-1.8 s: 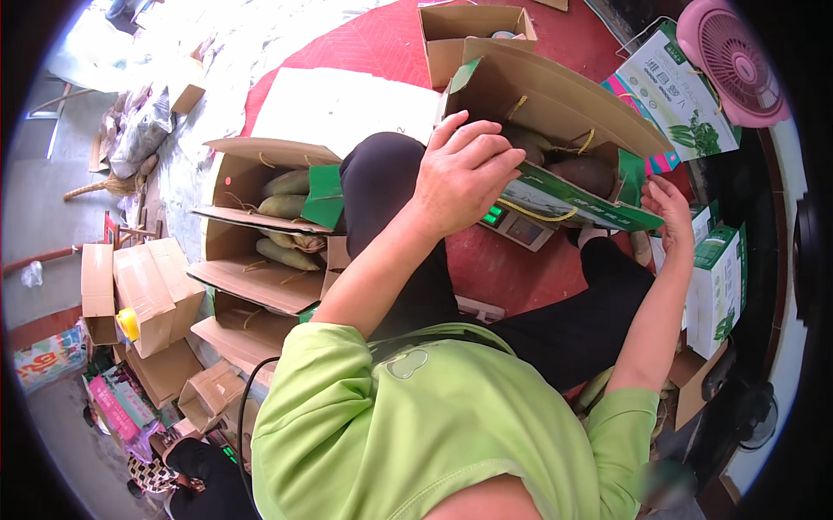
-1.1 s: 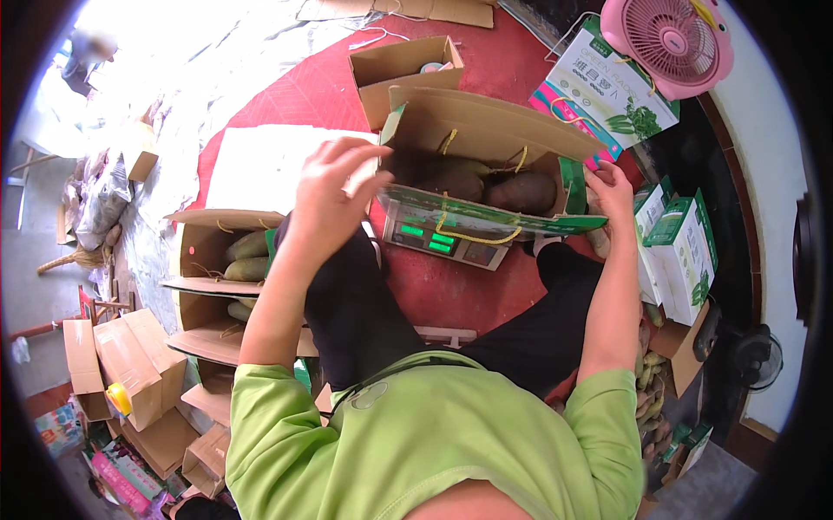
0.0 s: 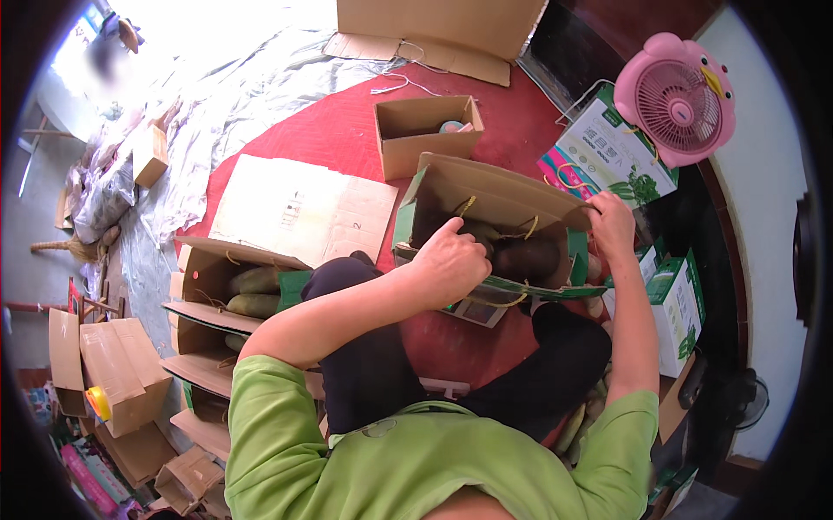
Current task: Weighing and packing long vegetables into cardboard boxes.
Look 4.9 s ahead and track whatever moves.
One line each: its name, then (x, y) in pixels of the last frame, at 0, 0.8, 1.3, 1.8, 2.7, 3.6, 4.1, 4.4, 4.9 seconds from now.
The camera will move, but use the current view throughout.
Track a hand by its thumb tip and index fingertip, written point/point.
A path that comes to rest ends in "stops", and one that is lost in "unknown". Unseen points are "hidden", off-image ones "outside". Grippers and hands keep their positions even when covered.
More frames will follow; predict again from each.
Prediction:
green and white cardboard gift box with yellow handles: (501, 234) (319, 182) (268, 221) (275, 209) stops
green and white cardboard gift box with yellow handles: (677, 309) (677, 309) (677, 309) (677, 309) (677, 309) (676, 328) (673, 328) (670, 330) (654, 323)
left hand: (462, 275)/(465, 276) (248, 213)/(245, 214) (208, 234)/(208, 233) (320, 230)/(319, 224) (452, 286)/(452, 275) (463, 300)/(466, 286) stops
right hand: (586, 211)/(589, 208) (395, 133)/(396, 129) (307, 190)/(312, 188) (499, 248)/(499, 240) (620, 310)/(640, 306) (634, 341)/(636, 342) (645, 280)/(652, 287) (645, 283)/(653, 292) (603, 349)/(604, 349)

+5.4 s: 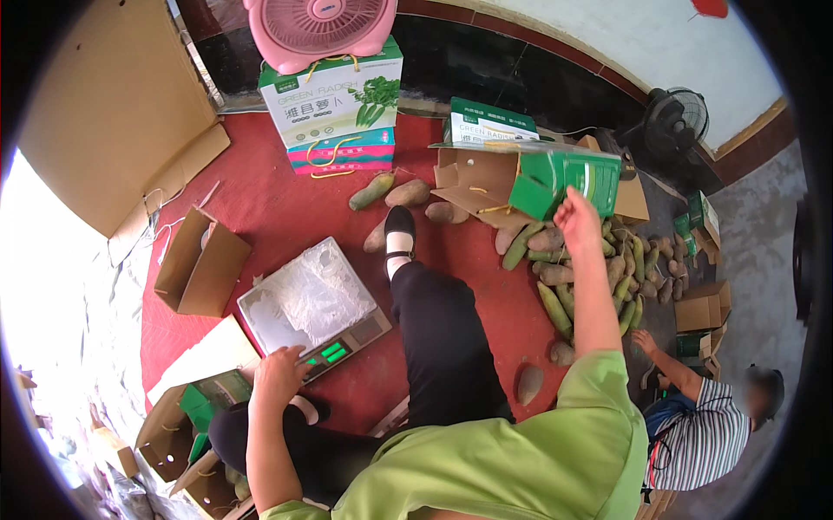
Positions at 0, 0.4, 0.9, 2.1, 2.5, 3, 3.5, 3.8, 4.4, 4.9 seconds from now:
green and white cardboard gift box with yellow handles: (527, 185) (425, 185) (250, 320) (292, 306) (295, 300) (302, 300) (295, 295) (290, 308) (274, 325) (262, 331)
plump brown radish: (528, 383) (528, 383) (528, 383) (528, 383) (528, 383) (528, 383) (499, 380) (493, 380) (492, 271) (271, 299)
left hand: (309, 367)/(302, 351) (291, 362)/(272, 327) (251, 391)/(253, 367) (244, 363)/(249, 347) (245, 356)/(247, 342) (246, 360)/(250, 348) (246, 368)/(252, 352) (250, 371)/(254, 354) (264, 372)/(269, 355) (265, 379)/(269, 361)
right hand: (570, 188)/(571, 198) (527, 170)/(528, 177) (360, 223)/(362, 232) (487, 301)/(486, 295) (533, 387)/(535, 387) (527, 395)/(538, 388) (492, 382)/(512, 367) (485, 387)/(506, 368) (485, 285)/(500, 245) (299, 315)/(259, 278)

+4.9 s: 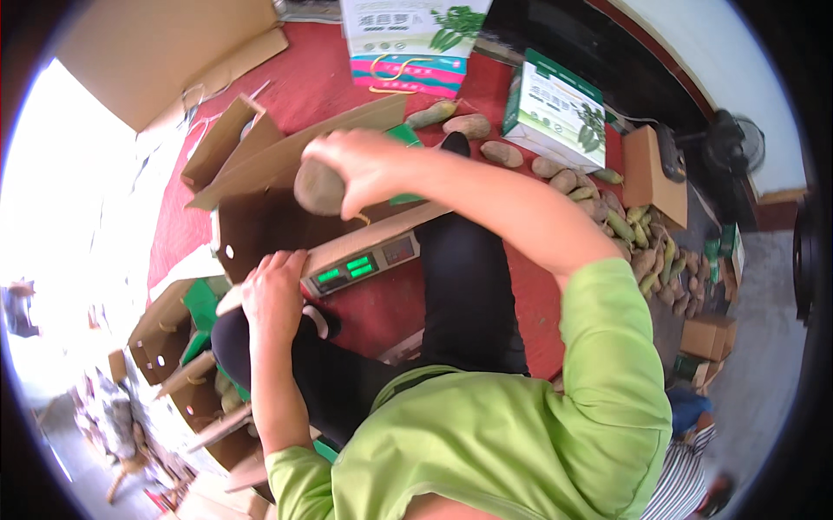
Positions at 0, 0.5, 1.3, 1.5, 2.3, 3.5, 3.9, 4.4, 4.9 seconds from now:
green and white cardboard gift box with yellow handles: (312, 208) (356, 170) (328, 191) (326, 190) (317, 196) (324, 196) (320, 200) (321, 193) (315, 192)
plump brown radish: (320, 186) hidden hidden hidden hidden (290, 226) stops
long green radish: (604, 282) (604, 282) (604, 282) (604, 282) (587, 258) (565, 305) (561, 284) (542, 147) (317, 190)
left hand: (292, 273)/(302, 254) (316, 253)/(333, 233) (274, 274)/(284, 253) (267, 273)/(280, 251) (259, 288)/(272, 263) (275, 283)/(287, 256) (287, 281)/(296, 253) (290, 275)/(300, 253) (282, 277)/(295, 251)
right hand: (349, 207)/(313, 160) (390, 195)/(400, 198) (517, 201)/(518, 192) (543, 259)/(550, 253) (559, 269)/(577, 258) (543, 308)/(545, 299) (554, 294)/(560, 276) (569, 154)/(579, 122) (310, 205)/(297, 180)

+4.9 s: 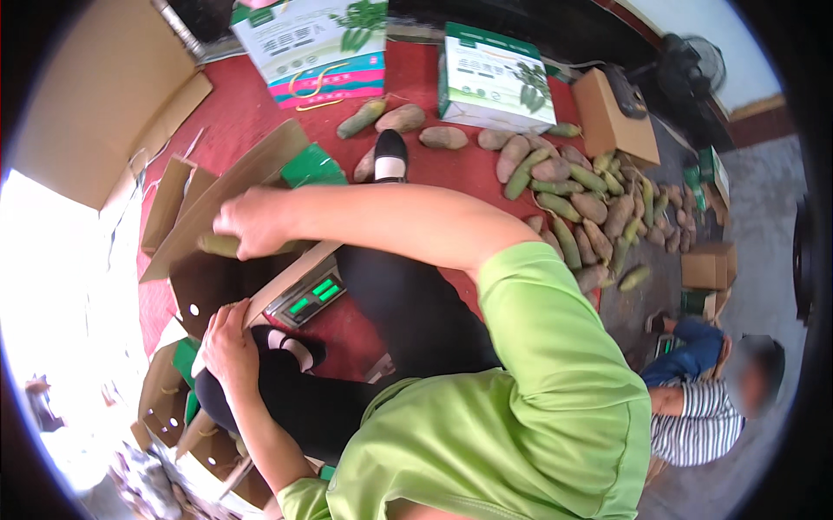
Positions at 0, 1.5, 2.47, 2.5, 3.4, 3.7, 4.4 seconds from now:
long green radish: (241, 243) hidden (284, 258) stops
tapered brown radish: hidden (530, 228) (490, 242) (479, 243) (248, 216) (276, 221) hidden
right hand: (244, 255)/(229, 234) (518, 231)/(538, 223) (487, 258)/(495, 246) (481, 260)/(488, 249) (296, 221)/(270, 182) (288, 219)/(278, 197) (493, 244)/(494, 241)

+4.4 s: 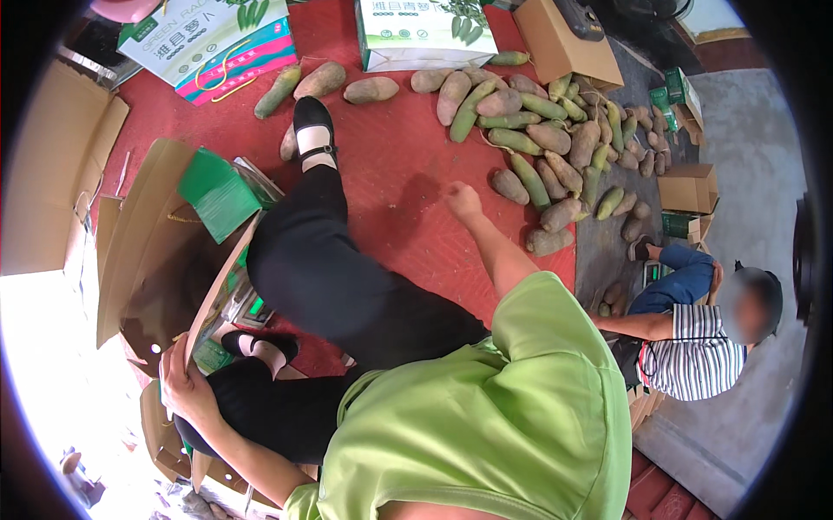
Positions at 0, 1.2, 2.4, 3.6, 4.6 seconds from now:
green and white cardboard gift box with yellow handles: (182, 253) (188, 254) (174, 276) (186, 250) (190, 256)
thick brown radish: (509, 186) (496, 229) (296, 105) (193, 275) (193, 275)
right hand: (446, 194)/(447, 190) (500, 237)/(503, 207) (311, 125)/(313, 43) (392, 165)/(392, 154) (481, 166)/(486, 162)

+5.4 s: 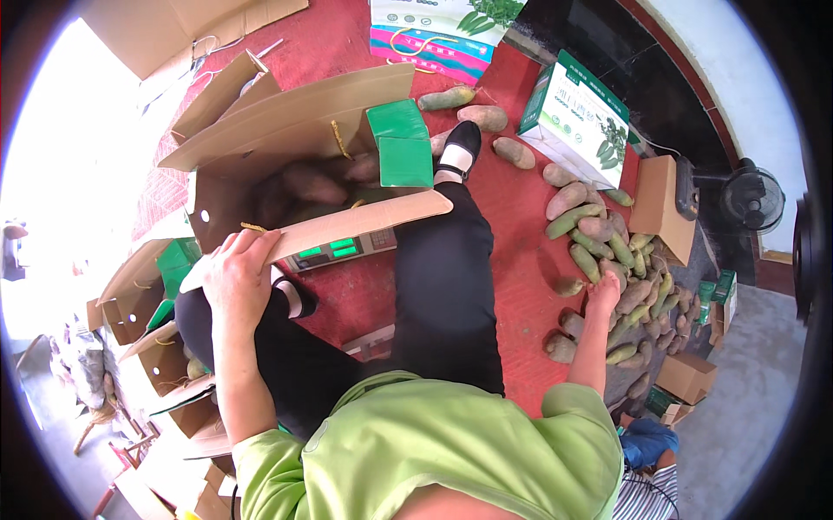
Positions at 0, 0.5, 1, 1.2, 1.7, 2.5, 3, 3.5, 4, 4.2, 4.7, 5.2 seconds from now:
green and white cardboard gift box with yellow handles: (302, 169) (300, 171) (299, 172) (295, 173) (308, 173) (309, 155) (295, 154) (290, 147) (280, 128) (282, 122) (302, 160) (310, 199)
green radish with a thin root tail: (568, 285) (503, 156) (334, 182) (348, 194) (322, 206) hidden hidden hidden hidden hidden hidden hidden
small pinkish-brown radish: hidden hidden hidden hidden hidden hidden (454, 387) (454, 387) (454, 387) (452, 394) (455, 384) (500, 351)
left hand: (264, 258)/(274, 233) (268, 252)/(278, 231) (270, 249)/(277, 233) (268, 250)/(277, 232) (273, 249)/(270, 232) (241, 235)/(241, 220) (227, 231)/(223, 218) (223, 223)/(216, 215) (217, 213)/(207, 203) (217, 209)/(207, 199) (243, 229)/(240, 216) (238, 243)/(227, 219)
right hand: (604, 275)/(606, 269) (684, 161)/(685, 158) (391, 46)/(380, 37) (300, 154)/(295, 156) (484, 140)/(470, 128) (507, 331)/(507, 328) (548, 352)/(549, 356) (504, 390)/(506, 390) (444, 421)/(447, 423) (438, 410)/(452, 406) (493, 423)/(505, 414) (485, 370)/(500, 359)

